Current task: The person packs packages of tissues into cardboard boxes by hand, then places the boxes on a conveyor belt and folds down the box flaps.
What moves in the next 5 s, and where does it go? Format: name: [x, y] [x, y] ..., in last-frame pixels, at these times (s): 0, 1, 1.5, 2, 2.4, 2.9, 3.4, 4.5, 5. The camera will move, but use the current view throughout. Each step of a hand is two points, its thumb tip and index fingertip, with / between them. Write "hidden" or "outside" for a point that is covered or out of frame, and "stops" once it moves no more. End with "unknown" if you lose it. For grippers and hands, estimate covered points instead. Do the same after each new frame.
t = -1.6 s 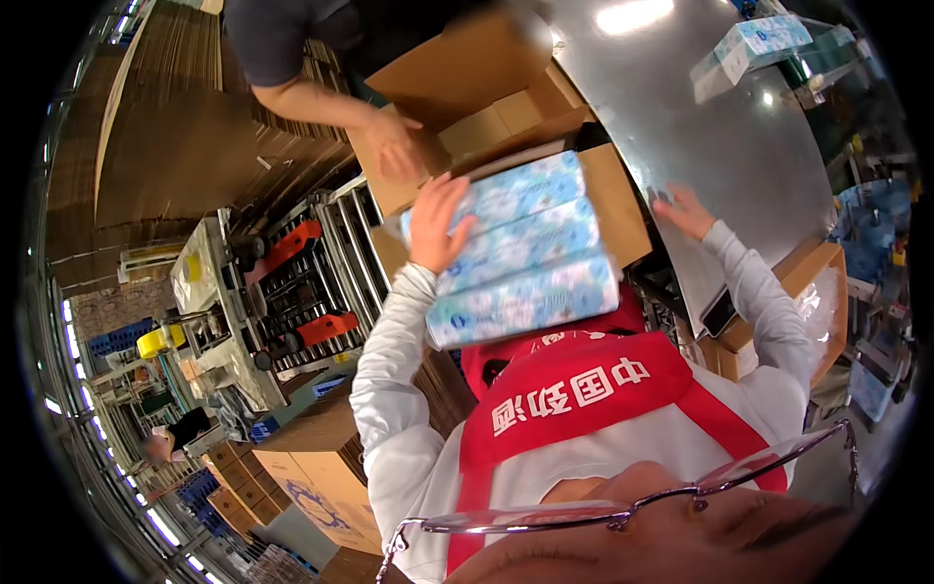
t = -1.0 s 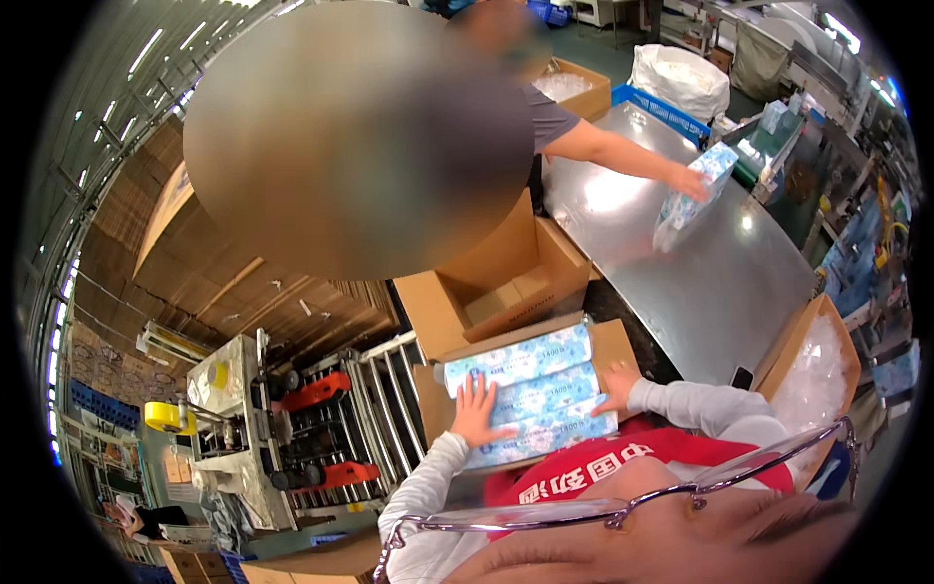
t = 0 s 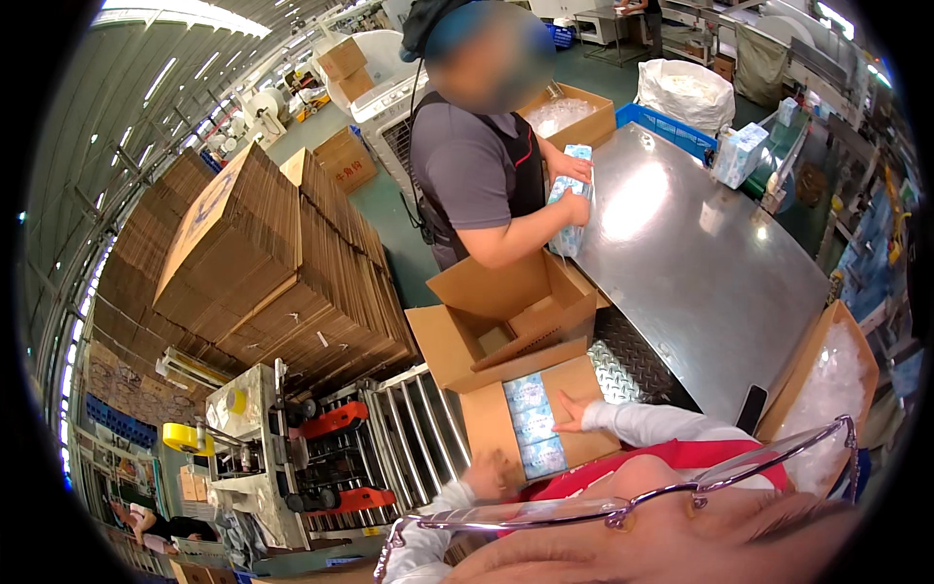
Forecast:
brown cardboard box: [533, 423] [447, 445] [341, 452] [324, 458] [324, 458] [324, 458] hidden hidden hidden
brown cardboard box: outside outside outside outside outside [461, 466] [523, 434] [588, 411] [552, 419]
left hand: [509, 496]/[512, 460] [427, 432]/[394, 421] [360, 450]/[339, 445] [374, 577]/[333, 583] outside [234, 512]/[267, 511] [395, 474]/[364, 472] [587, 506]/[575, 485] [530, 434]/[503, 409]
right hand: [554, 431]/[565, 397] [529, 432]/[534, 433] [391, 425]/[411, 412] [547, 494]/[545, 487] [578, 444]/[578, 435] [615, 402]/[610, 373] [610, 374]/[651, 334] [604, 370]/[642, 307] [601, 400]/[587, 369]

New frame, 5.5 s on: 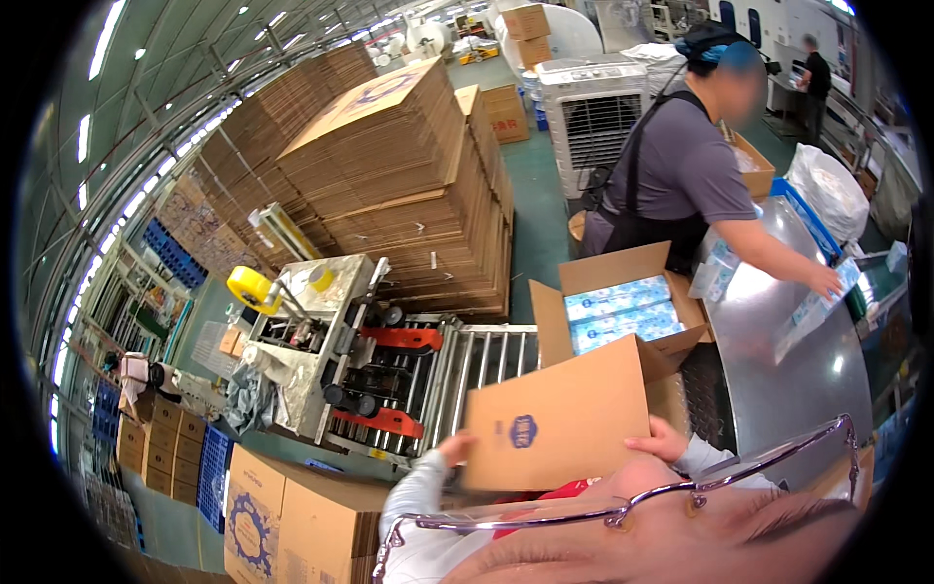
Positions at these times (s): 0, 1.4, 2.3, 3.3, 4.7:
brown cardboard box: [562, 420] [645, 415] [662, 413] stops
blue floral tissue pack: hidden hidden hidden [879, 284] [852, 313]
left hand: [480, 437]/[488, 433] [564, 418]/[556, 409] [741, 438]/[740, 421] [752, 417]/[753, 392] [770, 388]/[763, 331]
right hand: [626, 443]/[619, 421] [714, 411]/[733, 376] [718, 418]/[739, 384] [808, 314]/[806, 301] [824, 321]/[835, 287]

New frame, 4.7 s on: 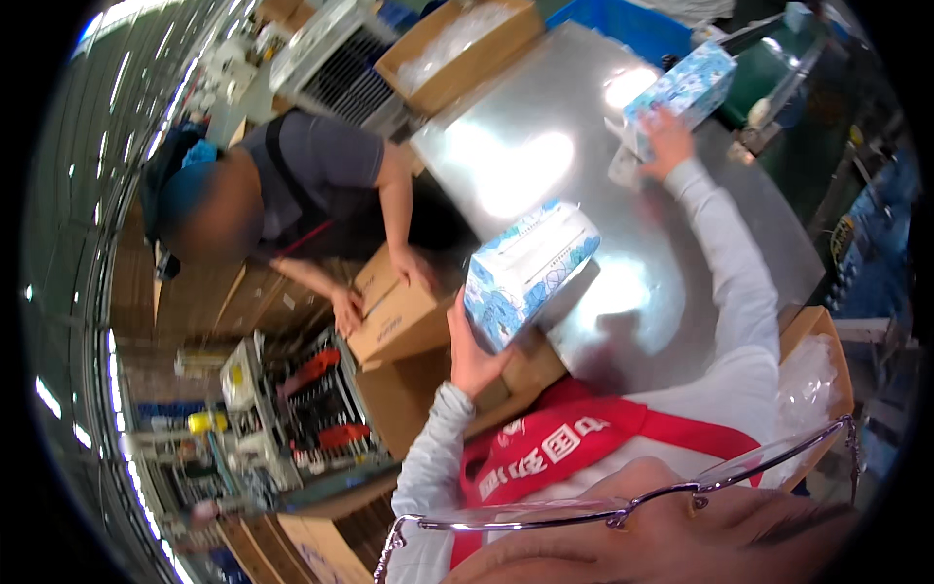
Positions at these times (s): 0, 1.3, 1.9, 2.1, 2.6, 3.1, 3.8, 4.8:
blue floral tissue pack: [528, 270] [486, 398] [495, 386] [495, 386] [495, 386] [495, 386] [495, 386] hidden
blue floral tissue pack: [679, 95] [485, 368] [492, 360] [492, 360] [492, 360] [492, 360] [492, 360] hidden
blue floral tissue pack: [797, 18] hidden [666, 125] [619, 174] [482, 316] [432, 341] [452, 343] [452, 343]
left hand: [515, 341]/[461, 290] [498, 422]/[485, 389] [498, 356]/[495, 339] [525, 328]/[504, 281] [458, 369]/[436, 311] [441, 358]/[449, 334] [494, 371]/[498, 340] [505, 349]/[497, 313]
right hand: [645, 166]/[643, 116] [513, 376]/[487, 362] [623, 162]/[611, 151] [562, 255]/[560, 246] [779, 385]/[791, 376] [767, 419]/[771, 422] [595, 359]/[600, 354] [580, 323]/[579, 314]

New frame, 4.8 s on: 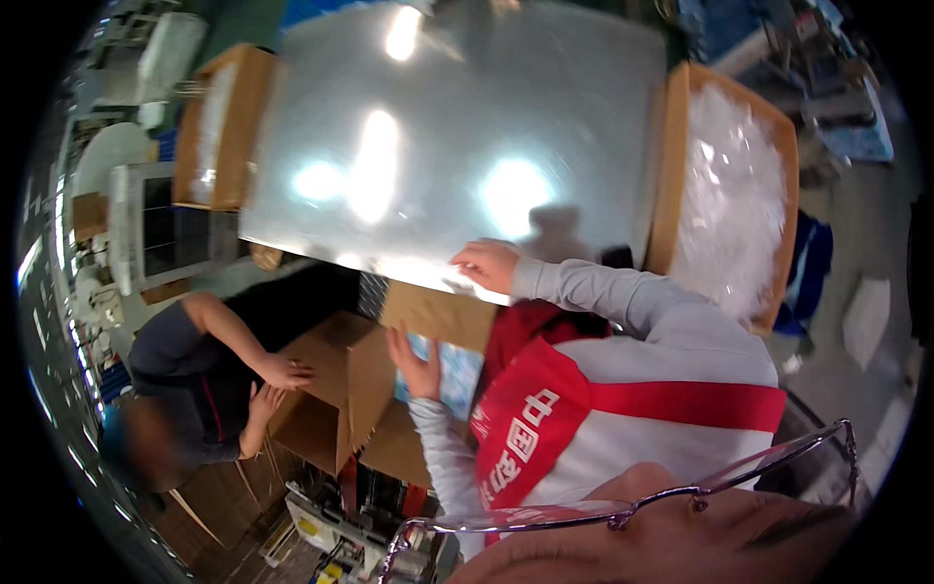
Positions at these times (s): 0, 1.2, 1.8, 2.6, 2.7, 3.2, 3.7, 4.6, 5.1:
blue floral tissue pack: outside outside [344, 227] [327, 277] [331, 276] [326, 260] [326, 256] [371, 308] [359, 455]
blue floral tissue pack: hidden hidden [395, 7] [391, 218] [392, 219] [407, 217] [400, 206] [453, 245] [424, 436]
blue floral tissue pack: hidden hidden outside outside outside outside [378, 60] [461, 235] [412, 487]
left hand: [435, 341]/[400, 322] [433, 346]/[410, 332] [421, 249]/[365, 230] [411, 246]/[368, 239] [413, 245]/[378, 232] [412, 250]/[384, 233] [406, 246]/[344, 255] [419, 307]/[409, 282] [348, 440]/[338, 435]
right hand: [463, 270]/[457, 264] [542, 211]/[512, 195] [400, 204]/[353, 207] [401, 223]/[379, 210] [401, 224]/[378, 211] [350, 173]/[334, 161] [390, 77]/[383, 54] [519, 206]/[509, 202] [525, 371]/[534, 357]

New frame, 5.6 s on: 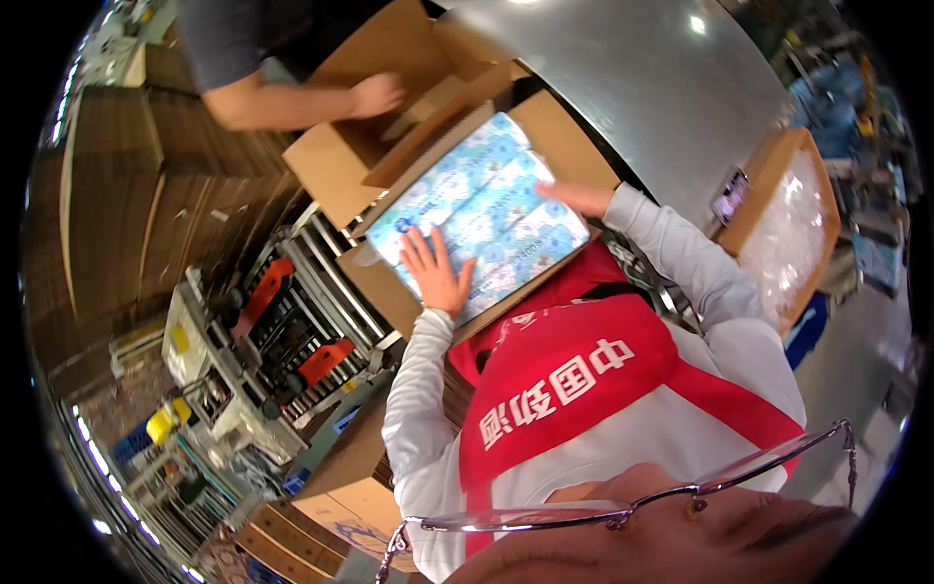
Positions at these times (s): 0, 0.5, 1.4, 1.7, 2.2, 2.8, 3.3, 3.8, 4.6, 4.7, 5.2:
brown cardboard box: [474, 219] [474, 219] [456, 237] [437, 247] [426, 259] [262, 347] [261, 398] [261, 398] [261, 398] hidden hidden
brown cardboard box: [350, 521] [350, 521] [350, 521] [350, 521] [350, 521] [350, 521] [350, 521] [399, 578] [432, 292] [442, 288] [442, 232]
blue floral tissue pack: [445, 182] [432, 203] [423, 202] [423, 202] hidden hidden hidden hidden hidden hidden hidden
blue floral tissue pack: [479, 219] [465, 231] [442, 235] [442, 235] hidden hidden hidden hidden hidden hidden hidden
blue floral tissue pack: [511, 257] [495, 262] [485, 266] hidden hidden hidden hidden hidden hidden hidden hidden
left hand: [471, 263]/[434, 231] [467, 258]/[420, 235] [470, 326]/[455, 278] [444, 264]/[381, 268] [416, 258]/[374, 271] [297, 308]/[275, 311] [361, 352]/[340, 352] [420, 511]/[399, 519] [296, 403]/[307, 376] [314, 383]/[315, 361] [314, 347]/[300, 354]
right hand: [538, 200]/[538, 195] [529, 233]/[522, 161] [488, 230]/[487, 178] [470, 178]/[452, 135] [532, 170]/[533, 171] [328, 247]/[334, 217] [441, 287]/[438, 273] [568, 187]/[570, 178] [587, 147]/[588, 121] [582, 148]/[595, 115] [583, 159]/[598, 89]

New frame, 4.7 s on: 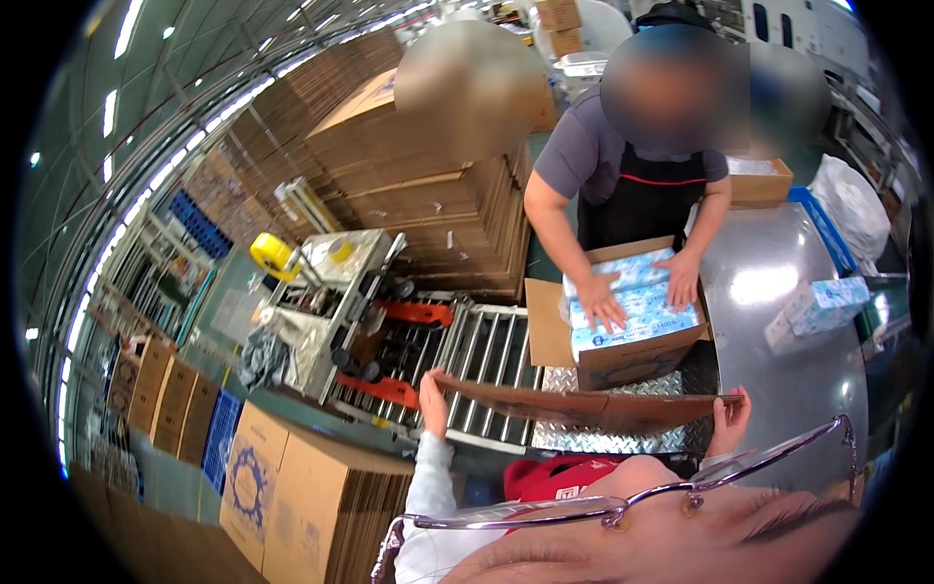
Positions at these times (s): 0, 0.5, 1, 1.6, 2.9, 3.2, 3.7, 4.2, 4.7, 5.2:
brown cardboard box: [584, 409] [619, 379] [656, 427] [655, 419] [572, 402] [571, 407] [612, 402] [708, 393] stops
left hand: [425, 377]/[440, 369] [467, 360]/[445, 354] [615, 469]/[591, 441] [631, 438]/[639, 423] [522, 386]/[517, 381] [513, 390]/[515, 387] [518, 394]/[506, 388] [606, 363]/[583, 338] [623, 376]/[598, 344] [702, 393]/[699, 359]
right hand: [716, 403]/[737, 388] [711, 412]/[750, 374] [668, 389]/[719, 353] [705, 411]/[711, 373] [647, 424]/[665, 385] [642, 434]/[670, 428] [659, 414]/[672, 393] [700, 420]/[706, 394] [699, 418]/[708, 390] [795, 299]/[805, 285]

